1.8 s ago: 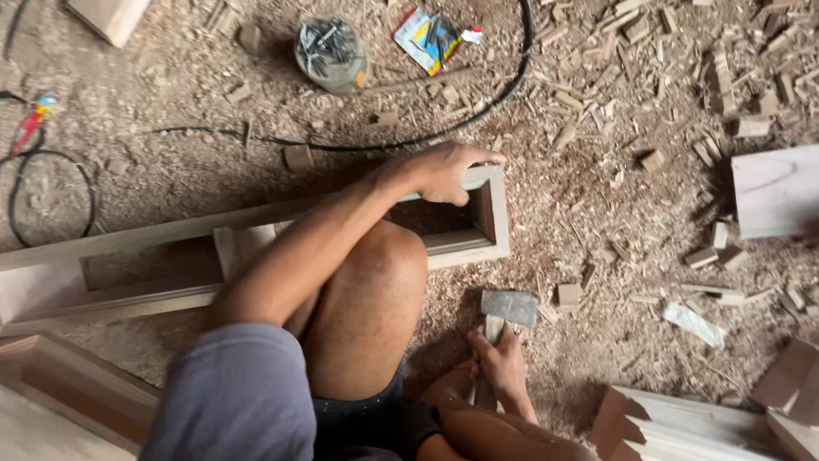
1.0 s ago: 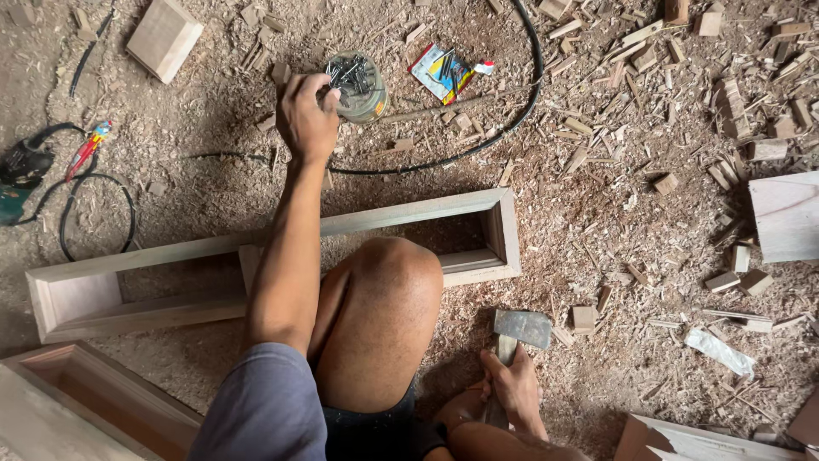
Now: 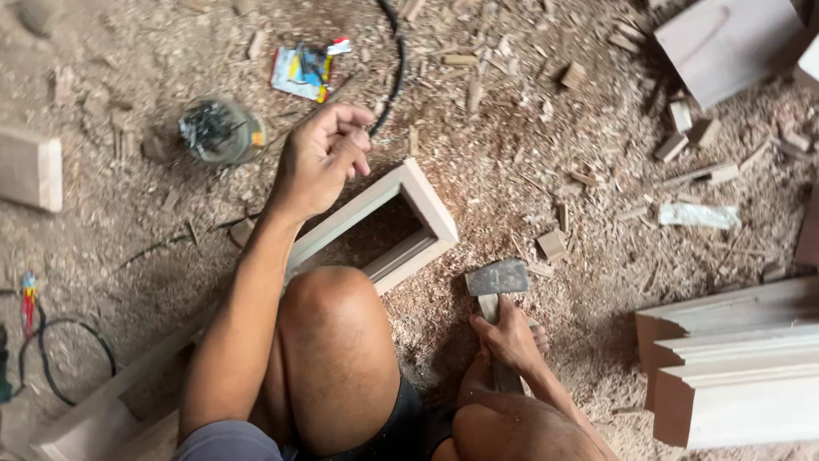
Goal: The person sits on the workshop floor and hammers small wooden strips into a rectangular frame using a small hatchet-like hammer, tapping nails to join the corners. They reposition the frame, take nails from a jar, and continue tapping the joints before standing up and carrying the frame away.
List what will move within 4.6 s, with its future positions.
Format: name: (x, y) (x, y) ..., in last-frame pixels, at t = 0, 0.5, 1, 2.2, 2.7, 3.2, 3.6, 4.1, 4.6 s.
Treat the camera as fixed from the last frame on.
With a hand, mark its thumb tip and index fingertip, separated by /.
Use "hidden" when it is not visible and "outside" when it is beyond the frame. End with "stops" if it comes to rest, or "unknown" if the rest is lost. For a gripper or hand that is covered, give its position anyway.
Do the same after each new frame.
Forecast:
long rectangular wooden frame: (224, 333) (224, 333) (224, 333) (245, 325) (249, 321) (246, 327) (243, 327) (233, 324) (231, 323)
wooden-handled hatchet hammer: (490, 303) (488, 307) (493, 293) (499, 138) (490, 231) (502, 199) (448, 170) (452, 187) (447, 177)
small metal nail: (363, 131) (409, 158) (420, 161) stops
left hand: (364, 137)/(368, 125) (415, 154)/(413, 152) (428, 157)/(418, 156) (428, 156)/(420, 154) (407, 165)/(424, 152) (384, 213)/(418, 145) (388, 205)/(407, 173) (389, 203)/(404, 171) (387, 200)/(400, 174)
right hand: (476, 316)/(486, 316) (475, 324)/(488, 315) (484, 307)/(490, 298) (482, 165)/(483, 170) (474, 249)/(482, 248) (480, 209)/(485, 203) (431, 187)/(444, 154) (430, 190)/(441, 172) (442, 183)/(442, 147)

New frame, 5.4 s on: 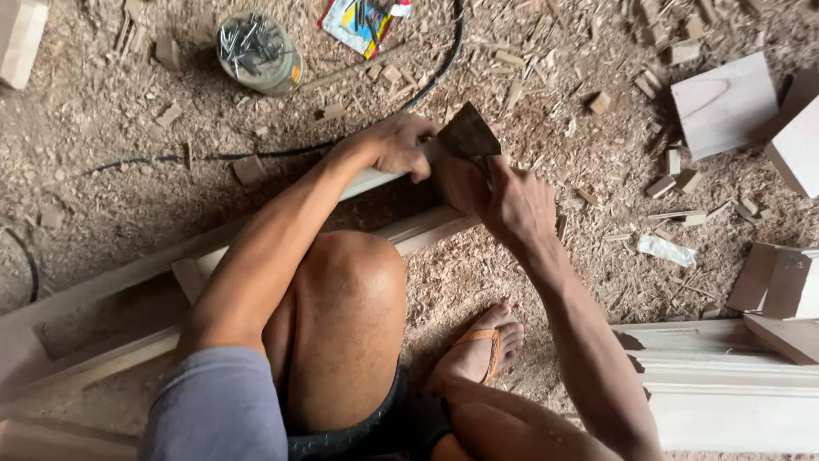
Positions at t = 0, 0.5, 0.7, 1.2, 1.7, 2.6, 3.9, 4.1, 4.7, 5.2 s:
long rectangular wooden frame: (198, 275) (193, 279) (188, 277) (187, 276) (201, 256) (227, 266) (253, 250) (250, 253) (203, 257) (195, 269)
wooden-handled hatchet hammer: (484, 164) (533, 168) (483, 171) (473, 161) (534, 155) (516, 152) (519, 151) (502, 152) (491, 146) (509, 183)
left hand: (418, 177)/(435, 152) (406, 182)/(439, 144) (406, 180)/(416, 157) (407, 183)/(419, 168) (414, 185)/(456, 145) (413, 191)/(443, 151) (400, 193)/(443, 124) (402, 190)/(438, 123) (398, 190)/(439, 110) (394, 188)/(426, 124)
right hand: (480, 173)/(489, 173) (504, 175)/(511, 169) (462, 178)/(473, 158) (465, 178)/(474, 153) (509, 174)/(503, 195) (499, 180)/(496, 193) (480, 179)/(470, 197) (484, 179)/(475, 204) (479, 176)/(472, 196) (499, 208)/(497, 232)

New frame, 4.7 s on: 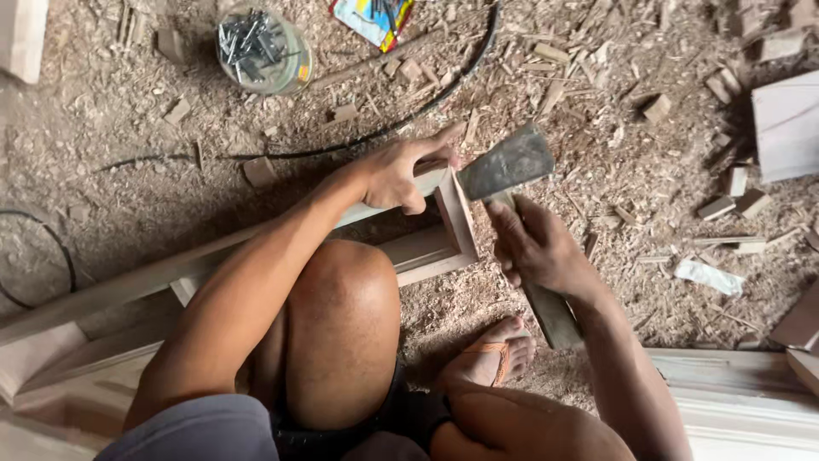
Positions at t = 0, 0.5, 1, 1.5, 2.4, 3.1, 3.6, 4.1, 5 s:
long rectangular wooden frame: (202, 288) (196, 296) (196, 297) (201, 301) (205, 349) (176, 292) (221, 282) (228, 260) (238, 260)
wooden-handled hatchet hammer: (504, 200) (520, 235) (543, 267) (511, 285) (519, 294) stops
left hand: (408, 208)/(458, 119) (404, 204)/(444, 129) (408, 212)/(454, 164) (356, 161)/(353, 169) (206, 300)/(199, 291) (191, 329)/(137, 329) (240, 316)/(199, 305) (237, 316)/(210, 300) (241, 93)/(240, 89)
right hand: (495, 208)/(487, 224) (515, 245)/(510, 267) (528, 282)/(519, 291) (496, 303)/(514, 303) (485, 302)/(492, 234) (507, 240)/(518, 209) (542, 225)/(512, 221) (570, 240)/(547, 243) (525, 295)/(529, 303)

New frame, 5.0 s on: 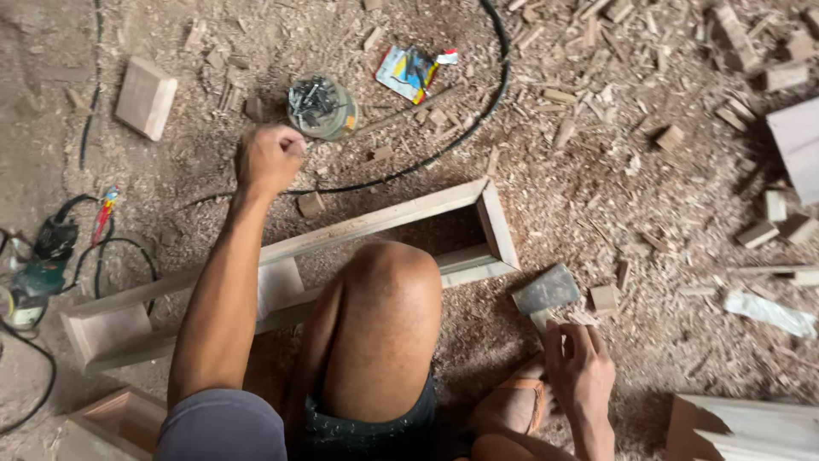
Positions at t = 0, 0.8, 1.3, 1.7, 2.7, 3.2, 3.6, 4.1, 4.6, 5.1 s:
long rectangular wooden frame: (282, 282) (282, 282) (282, 282) (282, 282) (282, 282) (282, 282) (282, 282) (282, 282) (287, 262) (281, 260)
wooden-handled hatchet hammer: (546, 318) (546, 318) (546, 318) (546, 318) (546, 318) (546, 318) (546, 318) (546, 318) (552, 336) (644, 312)
small metal nail: hidden hidden hidden hidden hidden (293, 106) (287, 107) (392, 176) (523, 261) (517, 266)
left hand: (299, 143)/(300, 140) (308, 111)/(303, 116) (290, 95)/(301, 93) (296, 105)/(302, 106) (290, 86)/(296, 81) (288, 111)/(288, 107) (277, 106)/(279, 106) (449, 164)/(445, 165) (536, 261)/(522, 258) (532, 266)/(518, 261)
right hand: (553, 325)/(559, 334) (534, 311)/(544, 310) (537, 315)/(547, 313) (537, 319)/(545, 315) (536, 320)/(544, 316) (534, 320)/(540, 318) (536, 325)/(540, 322) (530, 340)/(562, 334) (521, 353)/(536, 353) (590, 316)/(604, 310)

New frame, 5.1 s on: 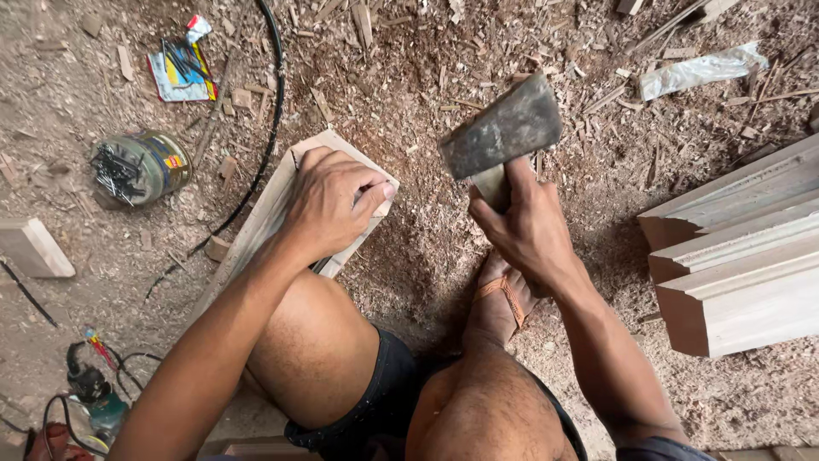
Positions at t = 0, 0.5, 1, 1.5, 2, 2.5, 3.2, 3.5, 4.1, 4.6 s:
long rectangular wooden frame: (228, 301) (233, 307) (233, 313) (244, 319) (243, 322) (232, 320) (235, 318) (231, 317) (217, 329) (217, 336)
wooden-handled hatchet hammer: (493, 179) (467, 164) (444, 190) (480, 161) (494, 135) (472, 171) (427, 214) (434, 198) (422, 208) (483, 232)
left hand: (390, 189)/(381, 189) (390, 192)/(383, 194) (388, 192)/(376, 200) (361, 249)/(347, 169) (360, 245)/(352, 175) (352, 253)/(346, 180) (349, 251)/(342, 177) (351, 252)/(347, 168) (350, 251)/(343, 166) (346, 245)/(323, 154)
right hand: (480, 198)/(492, 182) (455, 182)/(462, 179) (457, 204)/(458, 202) (468, 189)/(484, 181) (467, 152)/(469, 167) (450, 201)/(458, 194) (444, 212)/(457, 209) (446, 210)/(448, 192) (426, 237)/(428, 211) (475, 255)/(490, 241)

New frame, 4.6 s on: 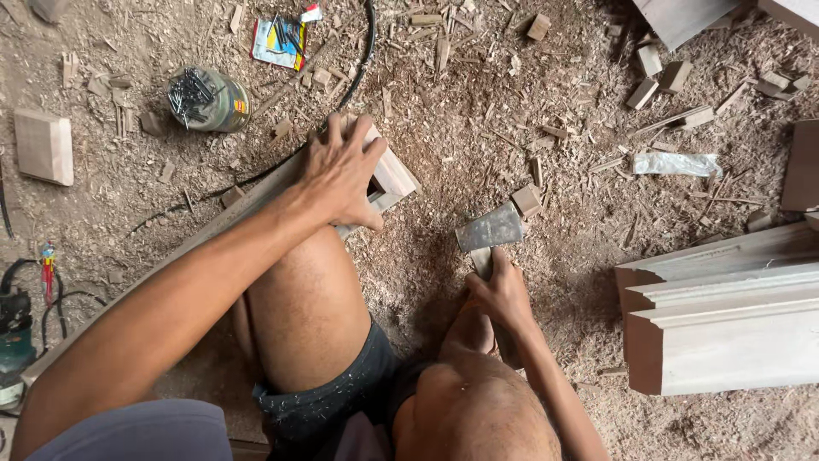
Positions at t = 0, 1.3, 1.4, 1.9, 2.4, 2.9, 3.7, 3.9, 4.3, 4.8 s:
long rectangular wooden frame: (218, 275) (215, 266) (215, 266) (215, 266) (215, 266) (215, 266) (199, 284) (198, 283) (202, 283) (205, 278)
wooden-handled hatchet hammer: (484, 259) (491, 251) (490, 251) (488, 254) (486, 260) (486, 255) (381, 133) (374, 120) (385, 116) (445, 144)
small metal nail: hidden (194, 129) (187, 128) (367, 104) (368, 93) hidden hidden hidden hidden hidden
left hand: (370, 228)/(377, 148) (195, 135)/(185, 130) (187, 137)/(176, 127) (363, 111)/(361, 113) (364, 95)/(362, 107) (307, 125)/(311, 130) (307, 125)/(305, 126) (306, 124)/(306, 123) (311, 125)/(312, 123) (288, 101)/(289, 103)
right hand: (473, 277)/(487, 269) (478, 268)/(486, 266) (475, 269)/(484, 266) (472, 270)/(481, 267) (473, 274)/(480, 271) (471, 267)/(480, 268) (389, 142)/(406, 124) (387, 138)/(407, 127) (389, 130)/(417, 127) (438, 147)/(453, 161)

